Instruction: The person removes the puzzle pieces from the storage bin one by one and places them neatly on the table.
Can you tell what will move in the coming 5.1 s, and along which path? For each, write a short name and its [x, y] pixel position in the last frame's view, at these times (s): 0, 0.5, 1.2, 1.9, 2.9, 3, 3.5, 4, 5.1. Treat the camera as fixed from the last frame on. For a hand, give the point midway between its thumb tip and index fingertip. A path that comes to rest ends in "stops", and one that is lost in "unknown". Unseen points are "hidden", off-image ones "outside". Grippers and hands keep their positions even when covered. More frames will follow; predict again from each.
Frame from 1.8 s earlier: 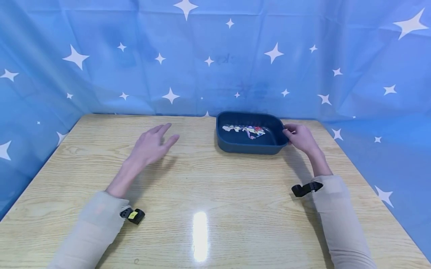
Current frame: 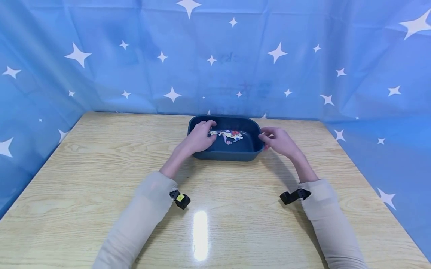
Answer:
light green puzzle piece: hidden hidden hidden hidden [221, 133] [221, 131] [221, 126] [215, 125] [196, 124]
left hand: [222, 129] [219, 129] [218, 133] [220, 139] [226, 130] [226, 129] [225, 125] [220, 125] [200, 123]

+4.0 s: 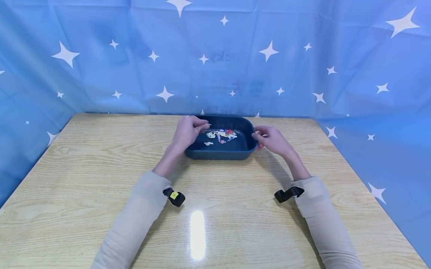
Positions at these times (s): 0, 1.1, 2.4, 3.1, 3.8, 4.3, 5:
light green puzzle piece: [208, 125] [188, 123] [171, 133] [173, 136] stops
left hand: [213, 124] [193, 123] [176, 133] [175, 134] [176, 124] [199, 123] [219, 131]

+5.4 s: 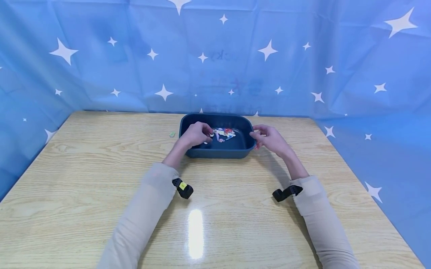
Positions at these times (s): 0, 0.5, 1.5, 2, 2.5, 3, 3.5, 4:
pink puzzle piece: [206, 143] [208, 142] [210, 137] [213, 129] [211, 124] [196, 118] [176, 118] [166, 123]
left hand: [217, 137] [213, 140] [217, 135] [218, 128] [215, 125] [199, 119] [180, 118] [167, 124]

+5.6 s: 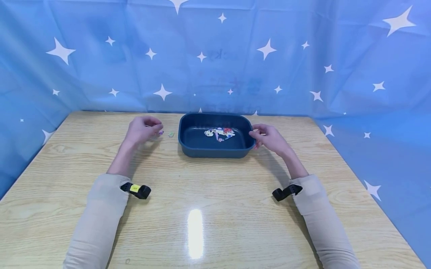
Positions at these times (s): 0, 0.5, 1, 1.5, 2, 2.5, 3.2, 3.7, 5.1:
white puzzle piece: [209, 133] [209, 133] [209, 133] [209, 133] [209, 133] hidden hidden hidden [213, 119]
left hand: [166, 125] [178, 120] [194, 122] [207, 127] [215, 124] [219, 128] [217, 136] [218, 138] [216, 117]

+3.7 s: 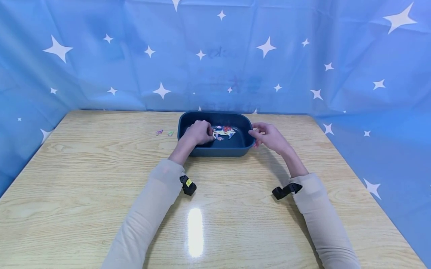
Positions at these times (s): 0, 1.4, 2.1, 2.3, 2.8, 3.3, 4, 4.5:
white puzzle piece: hidden [212, 118] [198, 111] [191, 112] [167, 118] [150, 130] stops
left hand: [217, 137] [215, 116] [200, 110] [192, 111] [168, 118] [151, 129] [151, 129] [162, 119]

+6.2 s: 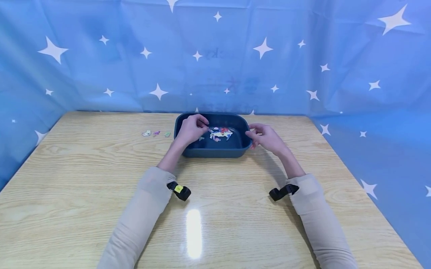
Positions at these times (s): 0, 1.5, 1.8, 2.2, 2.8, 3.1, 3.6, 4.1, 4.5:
small gray-green puzzle piece: [201, 138] [205, 136] [207, 130] [206, 126] [185, 118] [170, 121] [150, 123] [138, 129] [137, 133]
left hand: [213, 126] [210, 135] [212, 130] [210, 126] [189, 119] [174, 121] [154, 124] [140, 130] [141, 133]

